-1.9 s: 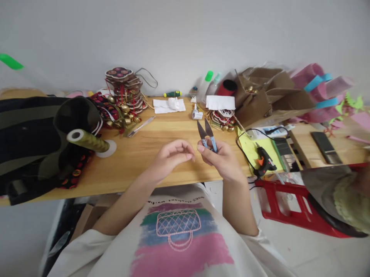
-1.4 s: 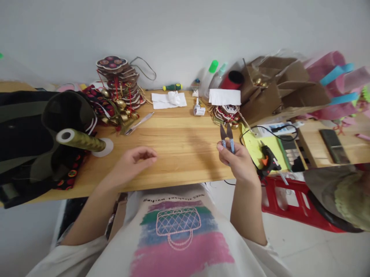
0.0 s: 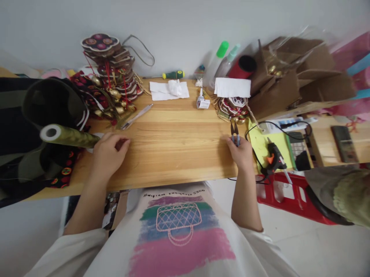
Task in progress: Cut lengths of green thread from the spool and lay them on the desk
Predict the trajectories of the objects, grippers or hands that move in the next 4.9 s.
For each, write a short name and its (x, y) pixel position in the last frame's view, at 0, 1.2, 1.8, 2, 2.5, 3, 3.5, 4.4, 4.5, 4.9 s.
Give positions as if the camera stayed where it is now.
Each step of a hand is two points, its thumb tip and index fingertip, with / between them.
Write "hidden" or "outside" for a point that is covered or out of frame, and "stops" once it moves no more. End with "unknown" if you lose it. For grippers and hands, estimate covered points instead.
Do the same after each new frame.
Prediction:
blue-handled thread snips: (235, 135) (234, 128) (233, 128) (234, 128) (235, 128) (238, 127) (238, 128) (242, 130) (242, 130) (205, 140)
length of green thread: (179, 138) (178, 132) (177, 132) (177, 132) (178, 132) (178, 132) (178, 132) (178, 132) (178, 131) (167, 132)
left hand: (127, 141)/(127, 141) (127, 134)/(129, 133) (128, 134)/(129, 133) (128, 134)/(129, 133) (127, 134)/(128, 134) (127, 134)/(127, 134) stops
right hand: (226, 137)/(229, 142) (226, 131)/(227, 136) (226, 132)/(227, 135) (226, 132)/(227, 134) (228, 130)/(228, 136) stops

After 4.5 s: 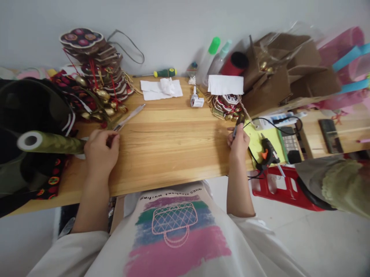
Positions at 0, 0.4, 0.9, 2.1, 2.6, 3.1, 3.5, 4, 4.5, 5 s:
blue-handled thread snips: (237, 128) (201, 140) (147, 157) (135, 150) (133, 148) (133, 149) (133, 149) (135, 149) (133, 151) (136, 152)
length of green thread: (173, 132) (161, 133) (164, 132) hidden hidden hidden hidden hidden hidden hidden
left hand: (117, 137)/(118, 137) (116, 137)/(118, 137) (116, 137)/(119, 137) (117, 138)/(121, 137) (116, 138)/(121, 138) (116, 138)/(122, 138) (116, 138)/(122, 138) (116, 138)/(121, 138) (121, 137)/(124, 134) (123, 137)/(128, 137)
right hand: (247, 122)/(231, 130) (205, 133)/(196, 140) (140, 146)/(143, 162) (128, 135)/(130, 152) (125, 133)/(129, 151) (125, 134)/(129, 150) (126, 135)/(129, 151) (130, 138)/(129, 151) (129, 141)/(129, 153) (129, 141)/(130, 156)

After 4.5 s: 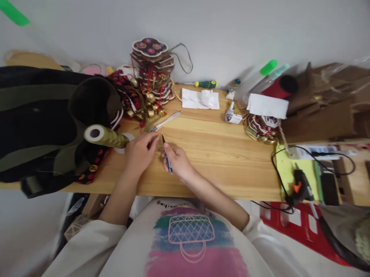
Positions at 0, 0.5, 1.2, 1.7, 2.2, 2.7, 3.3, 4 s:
blue-handled thread snips: (166, 155) (170, 157) (170, 156) (169, 156) (169, 156) (177, 163) (200, 178) (234, 168)
left hand: (157, 139)/(159, 135) (159, 139)/(161, 139) (158, 141)/(162, 140) (158, 140)/(162, 139) (158, 140)/(161, 140) (162, 144)/(167, 140) (181, 152)/(172, 164) (182, 157)/(171, 170)
right hand: (164, 144)/(164, 157) (165, 145)/(164, 160) (165, 142)/(165, 159) (164, 141)/(165, 159) (163, 141)/(165, 159) (173, 148)/(172, 169) (199, 162)/(192, 188) (245, 156)/(219, 173)

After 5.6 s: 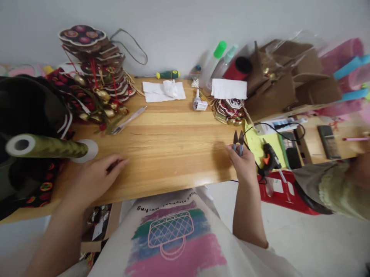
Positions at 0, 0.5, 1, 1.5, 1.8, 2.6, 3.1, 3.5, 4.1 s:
blue-handled thread snips: (238, 145) (237, 144) (236, 143) (235, 142) (234, 141) (219, 155) (219, 153) (218, 153) (218, 150)
length of green thread: hidden (182, 147) (183, 150) (176, 148) (176, 148) (175, 146) (174, 146) (173, 146) (176, 143)
left hand: (126, 161)/(124, 165) (125, 152)/(121, 156) (130, 160)/(130, 156) (132, 163)/(130, 151) (132, 164)/(129, 151) (133, 163)/(133, 153) (132, 163)/(132, 151) (132, 161)/(131, 151) (132, 156)/(131, 148)

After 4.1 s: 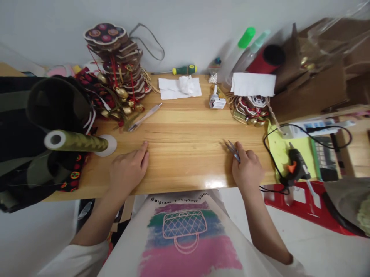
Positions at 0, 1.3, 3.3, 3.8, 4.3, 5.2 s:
blue-handled thread snips: (233, 151) (233, 145) (247, 159) stops
length of green thread: (188, 141) (187, 132) (192, 142) (192, 142) (192, 142) (197, 125)
left hand: (146, 153)/(145, 144) (146, 145)/(146, 135) unknown
right hand: (237, 155)/(237, 143) (237, 149)/(237, 135) unknown

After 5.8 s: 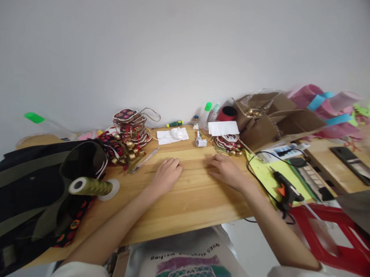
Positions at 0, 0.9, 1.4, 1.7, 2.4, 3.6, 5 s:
blue-handled thread snips: (238, 187) (238, 187) (238, 187) (238, 187) (236, 183) (236, 184) (212, 194)
length of green thread: (194, 168) (197, 167) (200, 166) (183, 169) (178, 169) (178, 169) hidden
left hand: (179, 171)/(180, 172) (194, 167)/(192, 170) (197, 169)/(195, 169) (203, 166)/(201, 168) (211, 164)/(209, 166) (212, 202)/(207, 199) (106, 216)/(107, 219)
right hand: (211, 171)/(208, 168) (221, 166)/(220, 166) (222, 165)/(220, 164) (222, 163)/(221, 164) (238, 186)/(239, 187) (236, 186)/(238, 186) (141, 199)/(122, 200)

